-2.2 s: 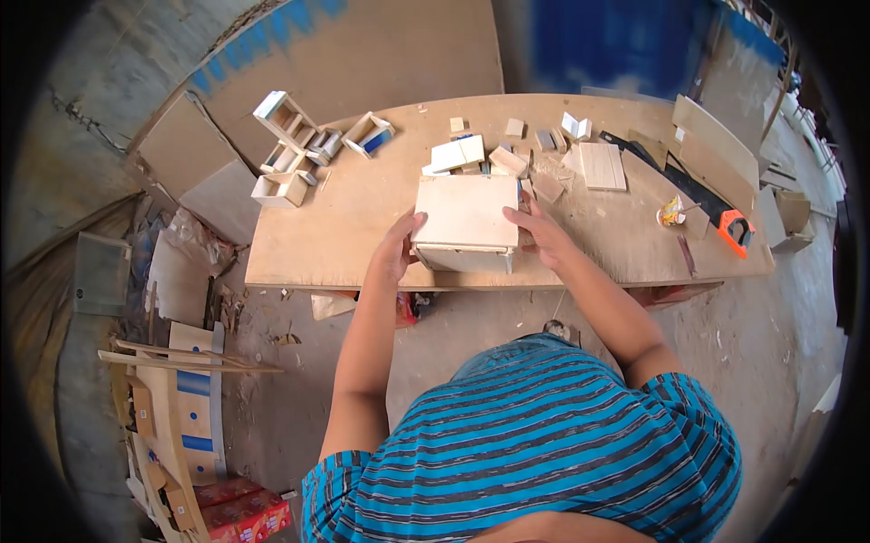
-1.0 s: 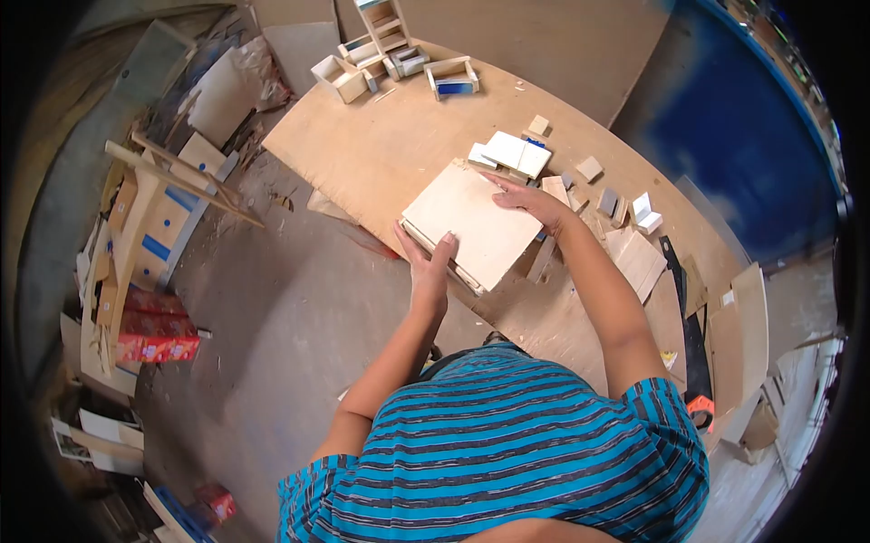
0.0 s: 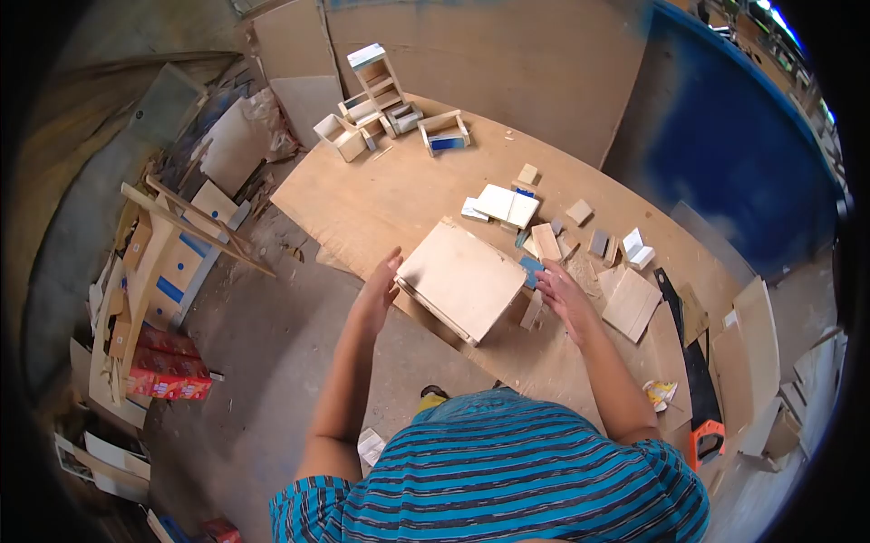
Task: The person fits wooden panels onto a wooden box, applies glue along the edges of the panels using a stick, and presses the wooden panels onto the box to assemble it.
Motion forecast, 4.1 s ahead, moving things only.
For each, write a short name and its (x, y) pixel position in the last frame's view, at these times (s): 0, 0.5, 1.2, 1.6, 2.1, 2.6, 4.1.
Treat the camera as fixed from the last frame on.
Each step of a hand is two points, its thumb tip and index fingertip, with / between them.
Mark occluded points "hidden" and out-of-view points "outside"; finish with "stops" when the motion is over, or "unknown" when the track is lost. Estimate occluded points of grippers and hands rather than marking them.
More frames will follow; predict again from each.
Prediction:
left hand: (393, 261)/(396, 249) (435, 241)/(449, 229) (431, 241)/(446, 207) (386, 305)/(430, 247) (390, 276)/(436, 267) (400, 270)/(438, 267) (442, 256)/(453, 229)
right hand: (554, 273)/(543, 264) (520, 306)/(537, 291) (485, 315)/(544, 289) (440, 354)/(491, 301) (446, 354)/(490, 304) (452, 336)/(467, 302) (482, 293)/(515, 278)

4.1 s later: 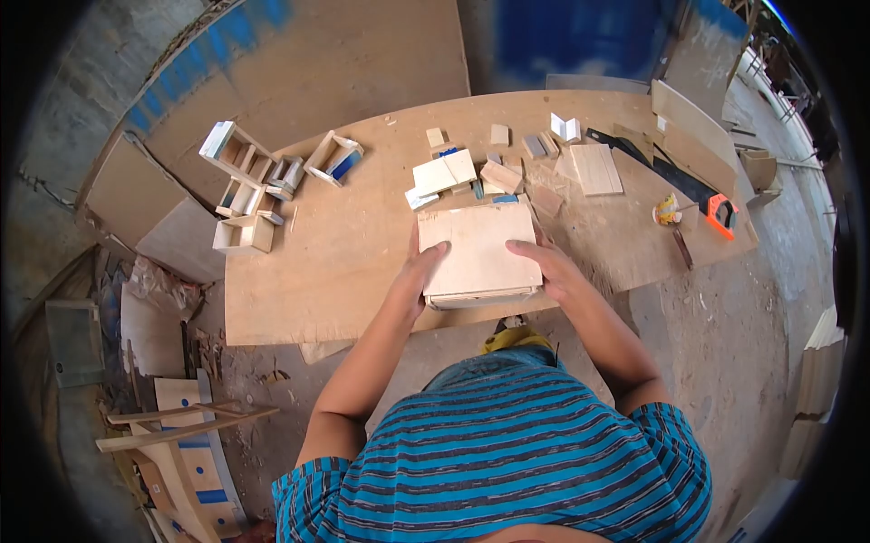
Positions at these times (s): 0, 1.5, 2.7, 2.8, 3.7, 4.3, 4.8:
light wooden box body: (478, 252) (476, 255) (479, 266) (479, 266) (476, 288) (468, 331) (453, 352)
wooden panel with small tabs: hidden hidden hidden hidden hidden (494, 301) (488, 320)
wooden panel with glue marks: hidden hidden hidden hidden hidden (525, 296) (522, 341)
left hand: (447, 247)/(426, 222) (467, 287)/(419, 302) (486, 288)/(435, 294) (485, 290)/(435, 296) (486, 319)/(437, 312) (449, 372)/(447, 344) (438, 371)/(447, 347)
right hand: (509, 246)/(511, 217) (451, 198)/(439, 216) (445, 221)/(430, 233) (445, 223)/(431, 236) (457, 250)/(442, 253) (466, 277)/(451, 277) (463, 277)/(456, 283)

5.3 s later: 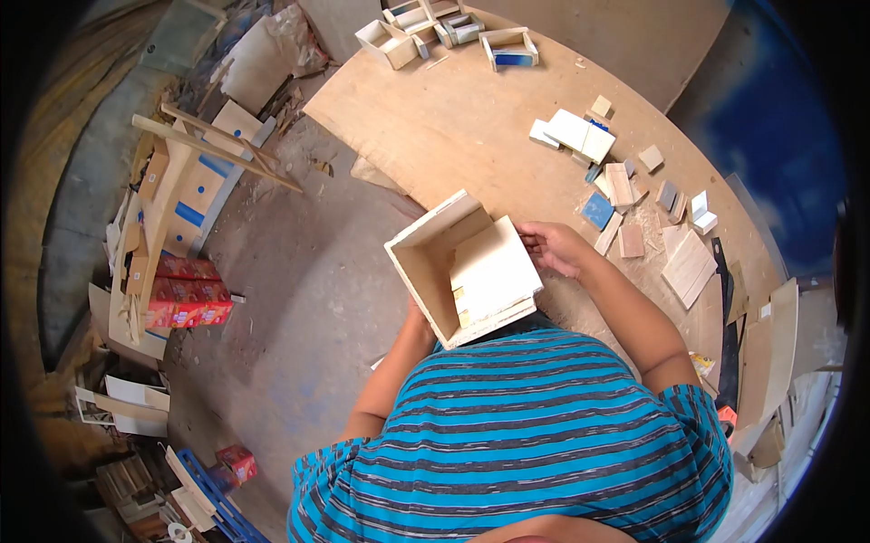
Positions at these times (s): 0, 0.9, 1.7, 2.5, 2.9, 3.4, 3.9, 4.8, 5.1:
light wooden box body: (438, 265) (508, 183) (543, 142) (529, 130) (495, 134) (475, 158) (480, 171) (473, 155) (470, 157)
wooden panel with small tabs: (491, 273) (567, 212) (577, 158) (565, 160) (542, 152) (537, 157) (557, 171) (526, 155) (513, 153)
wooden panel with glue marks: (492, 322) (543, 295) stops
left hand: (425, 252)/(452, 247) (511, 169)/(539, 175) (509, 111)/(509, 107) (518, 88)/(521, 76) (469, 106)/(478, 92) (439, 151)/(444, 142) (442, 144)/(449, 136) (438, 144)/(444, 144) (436, 146)/(443, 141)
right hand: (521, 223)/(507, 231) (594, 196)/(581, 190) (578, 145)/(571, 142) (574, 141)/(571, 147) (555, 133)/(553, 133) (551, 138)/(552, 139) (581, 143)/(584, 152) (542, 135)/(549, 126) (532, 139)/(534, 126)

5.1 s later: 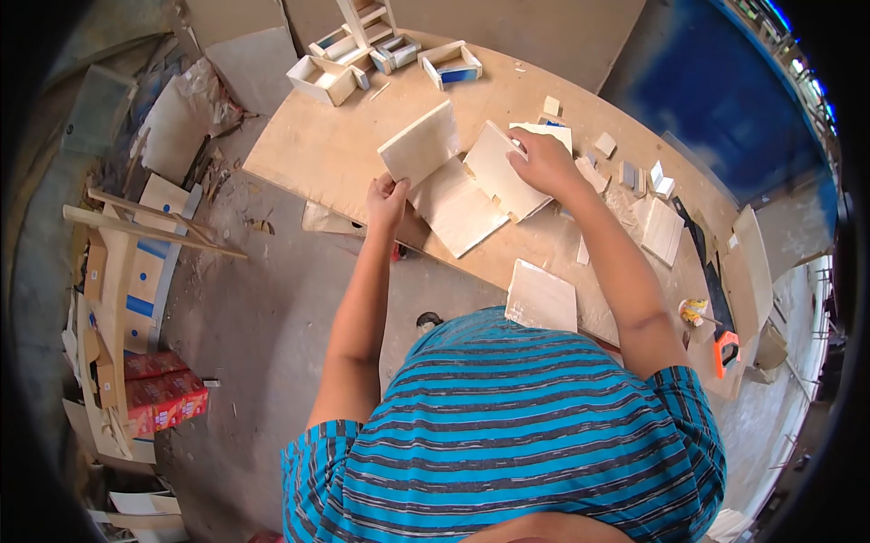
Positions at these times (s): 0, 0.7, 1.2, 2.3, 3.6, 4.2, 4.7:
wooden panel with small tabs: (504, 172) (520, 164) (508, 165) (596, 189) (595, 216) stops
plain wooden panel: (520, 131) (520, 131) (520, 131) (520, 131) (537, 181) (484, 156) (497, 167)
right hand: (514, 155)/(510, 140) (533, 155)/(531, 137) (515, 161)/(511, 143) (611, 186)/(605, 175) (548, 161)/(529, 143) (506, 162)/(492, 121) (530, 156)/(516, 133)

